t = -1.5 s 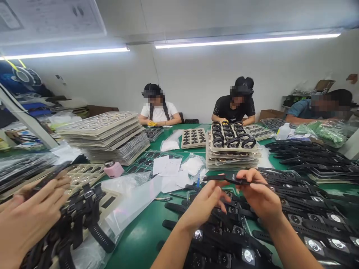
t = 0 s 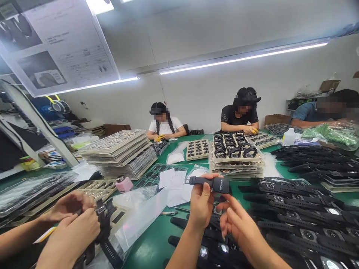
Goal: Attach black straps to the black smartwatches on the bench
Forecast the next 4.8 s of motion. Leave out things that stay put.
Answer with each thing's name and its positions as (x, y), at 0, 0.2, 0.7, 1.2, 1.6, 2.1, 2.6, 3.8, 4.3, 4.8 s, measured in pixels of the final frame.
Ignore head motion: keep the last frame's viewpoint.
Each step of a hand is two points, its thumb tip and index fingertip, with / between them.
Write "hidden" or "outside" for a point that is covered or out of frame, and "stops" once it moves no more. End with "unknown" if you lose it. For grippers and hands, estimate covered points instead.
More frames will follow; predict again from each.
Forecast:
black smartwatch with strap: (221, 185) (223, 197) (222, 187) (224, 188) (236, 212) (243, 208) (237, 211) (233, 213) (234, 209) (236, 210)
left hand: (207, 181)/(211, 178) (214, 182)/(215, 184) (209, 178)/(210, 178) (212, 179)/(212, 173) (224, 186)/(228, 181) (243, 207)/(247, 201) (243, 209)/(244, 200) (228, 195)/(232, 189) (230, 200)/(234, 192) (236, 201)/(239, 192)
right hand: (230, 207)/(223, 198) (246, 192)/(244, 184) (252, 191)/(249, 186) (253, 186)/(253, 177) (250, 188)/(240, 185) (241, 197)/(244, 213) (241, 196)/(246, 214) unknown

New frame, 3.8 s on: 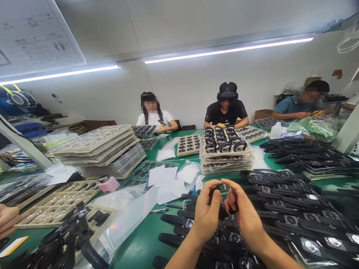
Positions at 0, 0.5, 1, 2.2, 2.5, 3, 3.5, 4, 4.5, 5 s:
black smartwatch with strap: (223, 206) (224, 203) (225, 204) (227, 205) (224, 211) (233, 220) (236, 217) (239, 215) stops
left hand: (217, 191)/(221, 184) (219, 195)/(224, 187) (224, 196)/(228, 187) (234, 203)/(234, 190) (229, 199)/(231, 193) (234, 204)/(236, 212) (234, 197)/(235, 212) (238, 202)/(245, 217) (236, 203)/(243, 217) (236, 204)/(242, 220)

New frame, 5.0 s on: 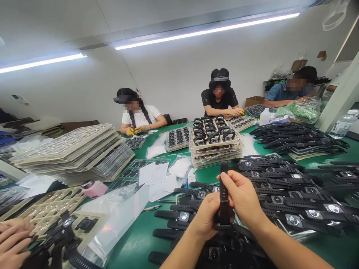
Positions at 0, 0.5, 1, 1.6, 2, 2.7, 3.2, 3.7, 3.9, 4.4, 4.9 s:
black smartwatch with strap: (224, 205) (225, 205) (224, 205) (224, 201) (221, 191) (223, 198) (218, 205) (208, 191) (207, 191) (214, 195) (218, 195)
left hand: (221, 197)/(229, 210) (221, 197)/(229, 217) (219, 197)/(229, 211) (223, 194)/(229, 189) (221, 195)/(221, 183) (223, 198)/(219, 194) (219, 195)/(218, 181) (213, 194)/(204, 175) (213, 188)/(206, 179) (221, 193)/(221, 184) (219, 194)/(221, 182)
right hand: (220, 172)/(219, 186) (220, 172)/(219, 184) (221, 175)/(221, 187) (228, 175)/(217, 182) (227, 174)/(220, 178) (222, 186)/(215, 186) (213, 183)/(210, 191) (214, 186)/(207, 179) (215, 188)/(212, 185) (219, 189)/(207, 180) (224, 183)/(216, 184)

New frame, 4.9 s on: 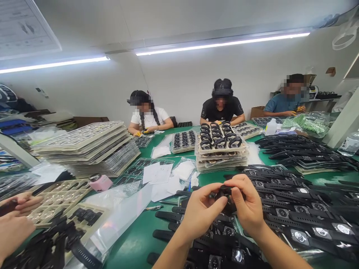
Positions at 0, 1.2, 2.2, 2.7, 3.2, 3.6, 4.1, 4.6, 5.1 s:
black smartwatch with strap: (225, 200) (223, 196) (222, 196) (224, 193) (222, 194) (225, 192) (224, 191) (222, 192) (221, 193)
left hand: (226, 199)/(228, 187) (225, 196)/(219, 181) (224, 197)/(223, 187) (227, 197)/(222, 187) (224, 195)/(222, 187) (221, 192)/(215, 180) (222, 192)/(219, 184) (222, 194)/(219, 186) (222, 195)/(220, 186)
right hand: (232, 188)/(225, 188) (228, 189)/(225, 192) (227, 190)/(224, 189) (230, 192)/(228, 189) (227, 189)/(224, 190) (230, 189)/(227, 181) (227, 187)/(225, 186) (226, 188)/(224, 187) (225, 189)/(221, 185)

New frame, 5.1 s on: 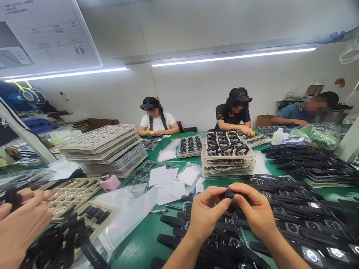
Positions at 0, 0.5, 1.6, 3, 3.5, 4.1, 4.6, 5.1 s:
black smartwatch with strap: (229, 199) (238, 201) (240, 198) (238, 203) (239, 201) (235, 198) (190, 197) (190, 205)
black smartwatch with strap: hidden hidden hidden hidden hidden hidden (231, 203) (216, 206)
left hand: (230, 201)/(228, 192) (228, 201)/(233, 197) (225, 200)/(229, 205) (221, 202)/(229, 203) (224, 203)/(229, 183) (228, 196)/(227, 189) (189, 197)/(188, 192) (189, 205)/(190, 199)
right hand: (233, 195)/(230, 190) (236, 191)/(232, 189) (225, 195)/(228, 195) (230, 196)/(228, 195) (233, 206)/(228, 187) (238, 206)/(230, 178) (242, 188)/(238, 184) (205, 208)/(207, 204)

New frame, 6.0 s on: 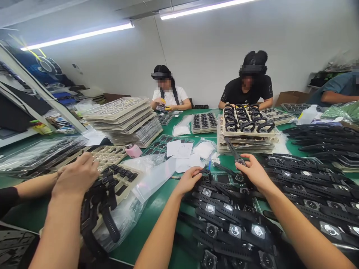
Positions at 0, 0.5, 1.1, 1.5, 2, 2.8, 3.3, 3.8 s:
black smartwatch with strap: (206, 176) (217, 175) (217, 175) (217, 175) (217, 175) (217, 175) (217, 175) hidden
black smartwatch with strap: (240, 161) (257, 171) (251, 162) (236, 150) (235, 152) (261, 165) (265, 165) (263, 173)
left hand: (203, 174)/(204, 170) (210, 176)/(208, 162) (255, 166)/(250, 151) (233, 155)/(230, 143) (233, 154)/(230, 144) (247, 170)/(249, 150) (265, 177)/(261, 152) (253, 161)/(244, 154)
right hand: (236, 164)/(239, 158) (256, 171)/(247, 164) (258, 163)/(252, 155) (252, 174)/(247, 154) (254, 176)/(247, 158) (261, 159)/(252, 148) (261, 156)/(253, 152) (277, 154)/(266, 158)

